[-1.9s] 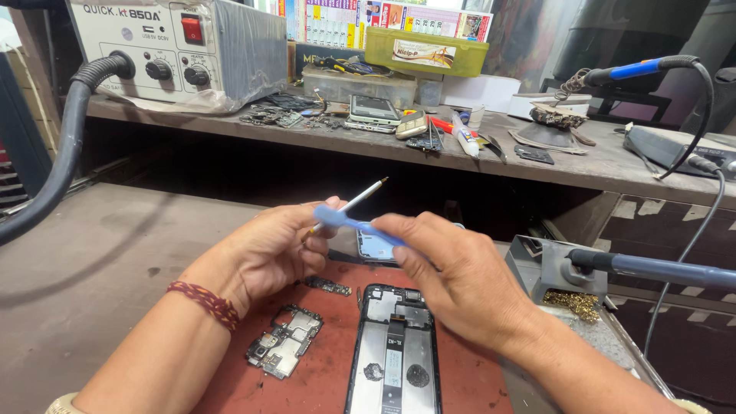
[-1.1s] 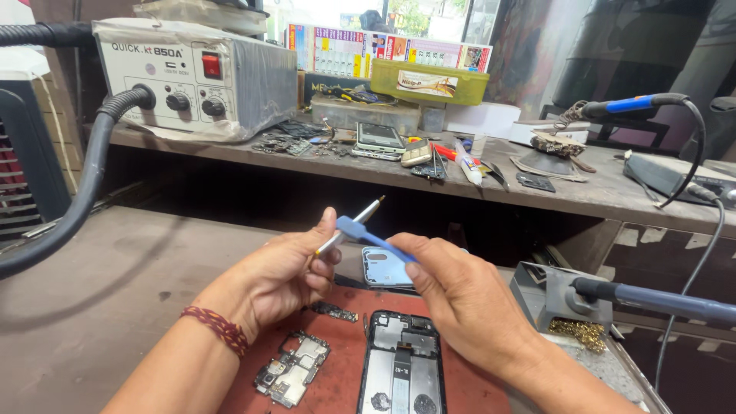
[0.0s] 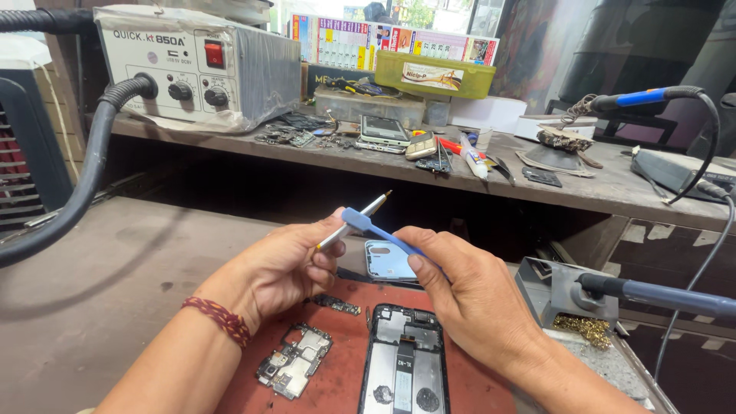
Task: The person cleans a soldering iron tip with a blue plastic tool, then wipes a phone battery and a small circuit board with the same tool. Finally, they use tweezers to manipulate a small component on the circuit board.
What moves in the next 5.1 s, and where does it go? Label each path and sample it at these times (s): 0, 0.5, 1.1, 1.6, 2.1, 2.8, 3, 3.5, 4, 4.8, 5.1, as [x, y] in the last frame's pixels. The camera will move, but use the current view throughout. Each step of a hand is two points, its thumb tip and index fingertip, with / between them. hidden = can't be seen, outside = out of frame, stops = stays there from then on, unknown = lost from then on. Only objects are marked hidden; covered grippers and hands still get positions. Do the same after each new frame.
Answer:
blue toothbrush: [397, 243] [396, 244] [406, 233] [400, 241] [390, 250] [380, 262] [413, 231] [381, 261] [375, 267] [391, 248] [393, 244]
left hand: [339, 216]/[343, 225] [337, 218]/[340, 229] [337, 210]/[352, 233] [338, 212]/[349, 232] [335, 217]/[334, 237] [340, 211]/[330, 235] [339, 213]/[336, 235] [342, 213]/[331, 235] [340, 212]/[332, 235] [339, 216]/[340, 236] [339, 218]/[341, 234]
right hand: [411, 260]/[400, 238] [408, 264]/[397, 241] [416, 251]/[406, 231] [410, 256]/[398, 236] [402, 266]/[388, 242] [397, 283]/[383, 258] [423, 244]/[411, 224] [395, 281]/[381, 259] [394, 288]/[381, 261] [403, 262]/[390, 239] [409, 262]/[398, 236]

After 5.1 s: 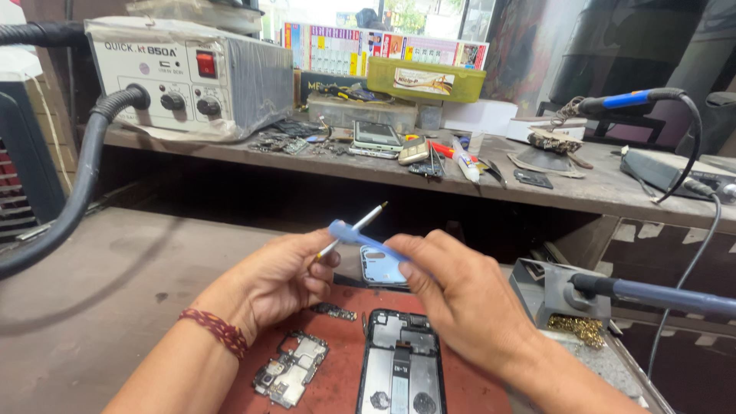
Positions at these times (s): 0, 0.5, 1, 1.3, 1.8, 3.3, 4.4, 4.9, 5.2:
blue toothbrush: [388, 251] [409, 239] [395, 249] [392, 251] [392, 252] [414, 239] [377, 271] [425, 227] [426, 223]
right hand: [403, 268]/[393, 243] [421, 252]/[410, 233] [408, 265]/[395, 242] [404, 269]/[393, 246] [403, 268]/[390, 244] [424, 255]/[416, 233] [388, 289]/[372, 266] [432, 243]/[426, 217] [440, 241]/[432, 208]

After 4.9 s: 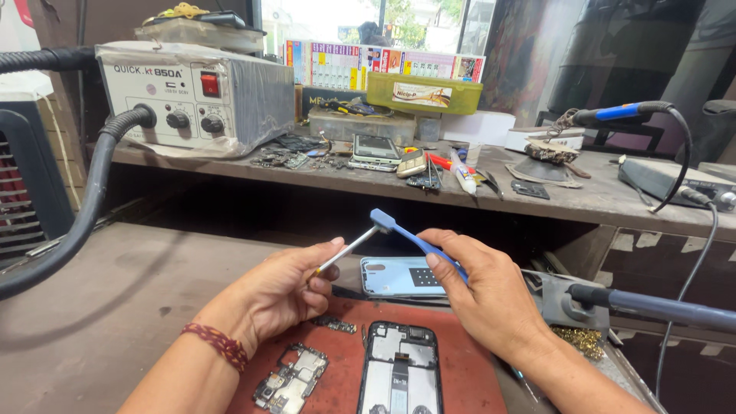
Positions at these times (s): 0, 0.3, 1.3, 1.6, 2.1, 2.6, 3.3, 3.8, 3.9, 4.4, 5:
blue toothbrush: [420, 243] [421, 239] [385, 268] [362, 293] [415, 243] [370, 284] [387, 261] [397, 258] [383, 265] [400, 254] [364, 294]
left hand: [337, 240]/[330, 259] [334, 238]/[327, 256] [332, 242]/[333, 257] [337, 254]/[344, 257] [339, 244]/[336, 256] [337, 262]/[349, 255] [333, 251]/[337, 255] [334, 250]/[343, 253] [333, 253]/[332, 257] [334, 255]/[347, 251] [336, 253]/[356, 257]
right hand: [427, 259]/[420, 233] [434, 256]/[426, 223] [399, 284]/[382, 261] [376, 313]/[362, 288] [424, 259]/[416, 237] [383, 301]/[369, 277] [401, 279]/[391, 257] [407, 268]/[400, 252] [396, 278]/[388, 257] [412, 269]/[404, 248] [378, 309]/[368, 287]

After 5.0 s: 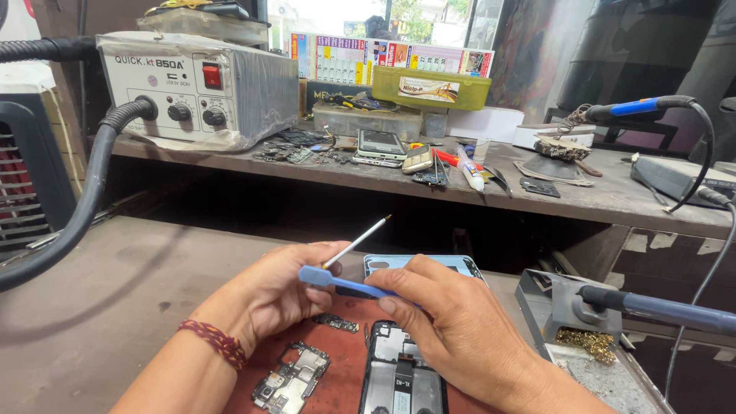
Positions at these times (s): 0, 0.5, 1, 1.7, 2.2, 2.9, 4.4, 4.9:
blue toothbrush: [368, 291] [375, 281] [413, 249] [421, 242] [380, 279] [432, 233] [403, 250] [410, 248]
left hand: [339, 247]/[361, 252] [337, 242]/[334, 253] [337, 246]/[339, 253] [340, 245]/[341, 249] [338, 244]/[345, 253] [336, 248]/[349, 244] [339, 246]/[343, 253] [337, 253]/[355, 246]
right hand: [383, 306]/[372, 283] [389, 297]/[381, 276] [423, 264]/[417, 244] [430, 256]/[425, 238] [389, 296]/[378, 274] [442, 247]/[438, 231] [418, 267]/[411, 248] [423, 260]/[418, 241]

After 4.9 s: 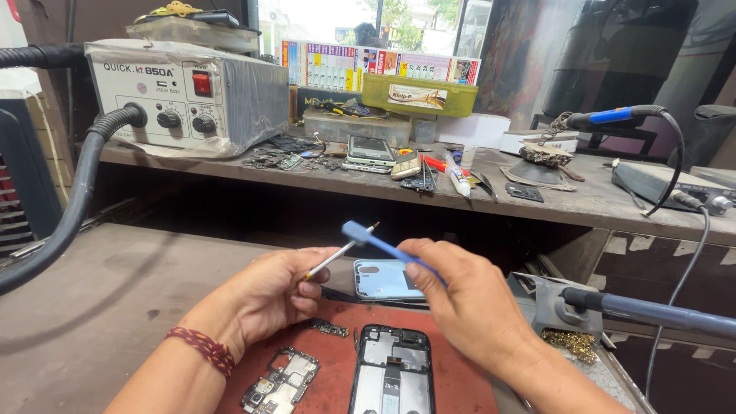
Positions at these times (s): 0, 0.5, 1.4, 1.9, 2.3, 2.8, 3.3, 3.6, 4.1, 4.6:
blue toothbrush: [397, 253] [406, 254] [371, 292] [400, 269] [386, 283] [366, 294] [357, 298] [397, 264] [365, 297] [361, 304]
silver phone battery with yellow edges: [340, 252] [333, 263] [335, 263] [343, 276] [344, 274] [348, 272] [353, 276] [355, 283] [338, 272] [338, 269]
left hand: [326, 259]/[344, 251] [319, 256]/[339, 250] [317, 237]/[337, 251] [321, 238]/[350, 258] [323, 238]/[348, 256] [323, 234]/[356, 256] [324, 234]/[351, 259] [336, 259]/[357, 258] [316, 238]/[342, 258] [315, 270]/[339, 256]
right hand: [408, 265]/[404, 246] [419, 266]/[410, 243] [383, 303]/[374, 284] [409, 280]/[399, 255] [398, 294]/[387, 271] [381, 312]/[366, 285] [377, 312]/[358, 289] [409, 275]/[394, 250] [377, 312]/[365, 289] [378, 319]/[356, 292]

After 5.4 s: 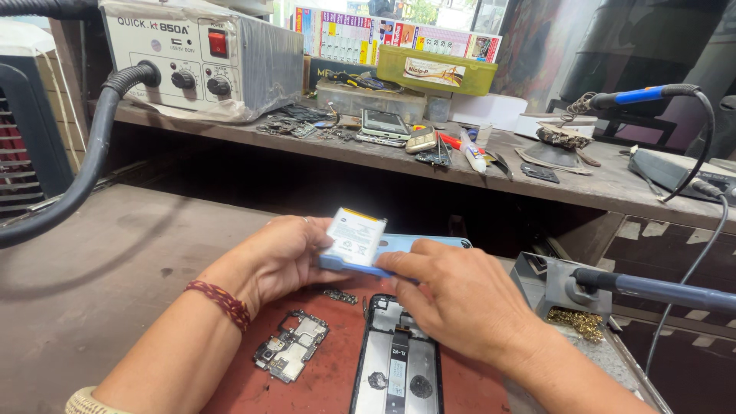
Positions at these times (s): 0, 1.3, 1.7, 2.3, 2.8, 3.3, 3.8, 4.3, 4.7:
blue toothbrush: [379, 271] [409, 242] [416, 230] [405, 232] [408, 229] [412, 233] [421, 231] [424, 227] [437, 215]
silver phone battery with yellow edges: [353, 240] [346, 221] [354, 230] [361, 228] [362, 224] [360, 229] [359, 230] [357, 226] [344, 212]
left hand: [329, 239]/[358, 231] [335, 241]/[339, 202] [341, 240]/[348, 218] [343, 237]/[346, 216] [346, 230]/[347, 213] [345, 235]/[346, 217] [344, 235]/[347, 218] [341, 225]/[342, 214] [324, 206]/[328, 216]
right hand: [396, 289]/[381, 263] [422, 254]/[410, 233] [429, 242]/[418, 217] [416, 247]/[404, 221] [420, 246]/[410, 220] [424, 247]/[414, 222] [432, 244]/[423, 219] [434, 243]/[426, 219] [451, 229]/[439, 227]

